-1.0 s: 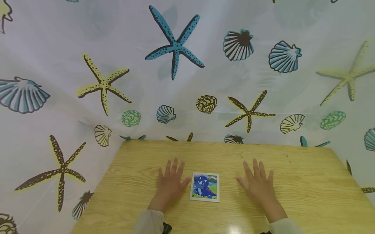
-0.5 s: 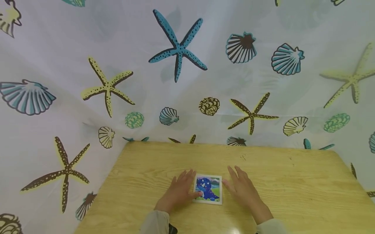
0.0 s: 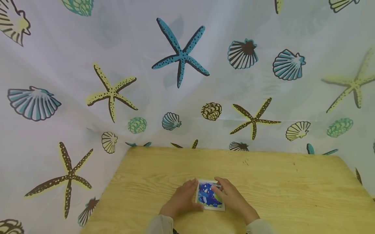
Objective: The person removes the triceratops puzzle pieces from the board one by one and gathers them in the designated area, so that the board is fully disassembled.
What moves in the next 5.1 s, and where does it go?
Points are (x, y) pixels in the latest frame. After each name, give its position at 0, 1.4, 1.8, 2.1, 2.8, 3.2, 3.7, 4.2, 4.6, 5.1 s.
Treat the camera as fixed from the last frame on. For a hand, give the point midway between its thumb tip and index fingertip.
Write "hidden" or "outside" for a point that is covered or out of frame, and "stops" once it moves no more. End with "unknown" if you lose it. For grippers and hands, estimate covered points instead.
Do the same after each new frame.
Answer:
blue and lilac corner puzzle piece: (203, 187) (203, 187) (203, 187) (203, 187) (203, 187) (203, 187) (203, 187) (202, 186) (204, 184) (225, 182)
right hand: (201, 175) (192, 179) (191, 179) (191, 179) (191, 180) (191, 179) (192, 179) (193, 178) (196, 174) (213, 172)

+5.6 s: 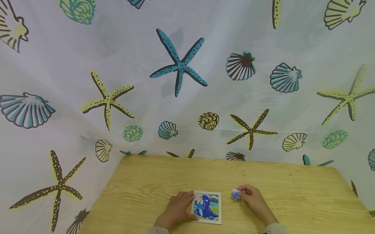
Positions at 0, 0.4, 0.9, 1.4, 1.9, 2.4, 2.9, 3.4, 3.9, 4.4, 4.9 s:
right hand: (223, 184) (224, 185) (223, 186) (224, 185) (224, 183) (216, 180) (200, 183) (194, 187) (191, 190) stops

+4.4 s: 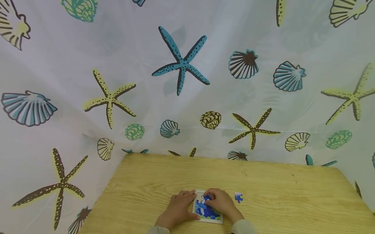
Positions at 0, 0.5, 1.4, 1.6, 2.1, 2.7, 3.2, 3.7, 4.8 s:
blue dinosaur frill puzzle piece: (207, 198) (208, 198) (207, 198) (207, 198) (208, 197) (208, 198) (217, 195) (236, 194) (250, 198)
right hand: (193, 191) (193, 192) (193, 192) (192, 191) (195, 188) (197, 186) (208, 183) (225, 184) (238, 188)

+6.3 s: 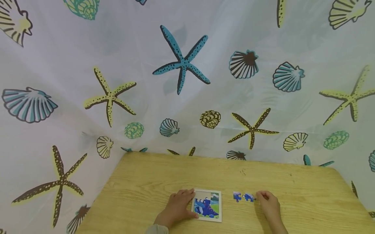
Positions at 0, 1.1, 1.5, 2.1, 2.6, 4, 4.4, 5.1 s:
teal landscape corner puzzle piece: (215, 197) (215, 197) (215, 197) (215, 196) (215, 197) (215, 195) (219, 194) (235, 191)
right hand: (241, 185) (212, 181) (204, 184) (203, 188) (203, 189) (204, 186) (208, 183) (223, 180)

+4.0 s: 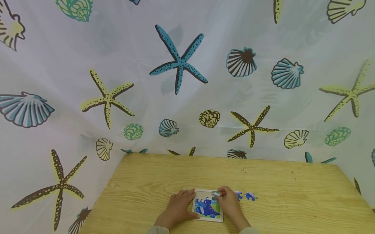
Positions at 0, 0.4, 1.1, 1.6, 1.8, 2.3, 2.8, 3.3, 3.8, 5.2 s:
teal landscape corner puzzle piece: (216, 195) (219, 193) (236, 190) (251, 190) (257, 192) (263, 195) stops
right hand: (204, 186) (209, 182) (224, 179) (238, 180) (243, 181) (249, 184) (248, 186) (249, 186) (249, 185) (198, 186)

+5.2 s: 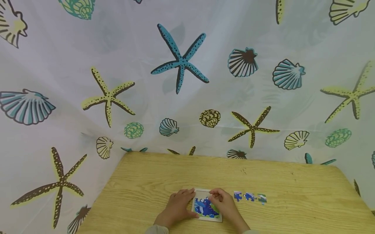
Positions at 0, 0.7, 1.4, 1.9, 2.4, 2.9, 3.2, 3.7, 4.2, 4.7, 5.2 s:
light blue dinosaur face puzzle piece: (199, 203) (199, 203) (199, 203) (199, 203) (200, 201) (208, 200) (223, 199) (239, 203) stops
right hand: (197, 186) (191, 192) (191, 194) (192, 192) (192, 191) (199, 187) (213, 187) (226, 191) stops

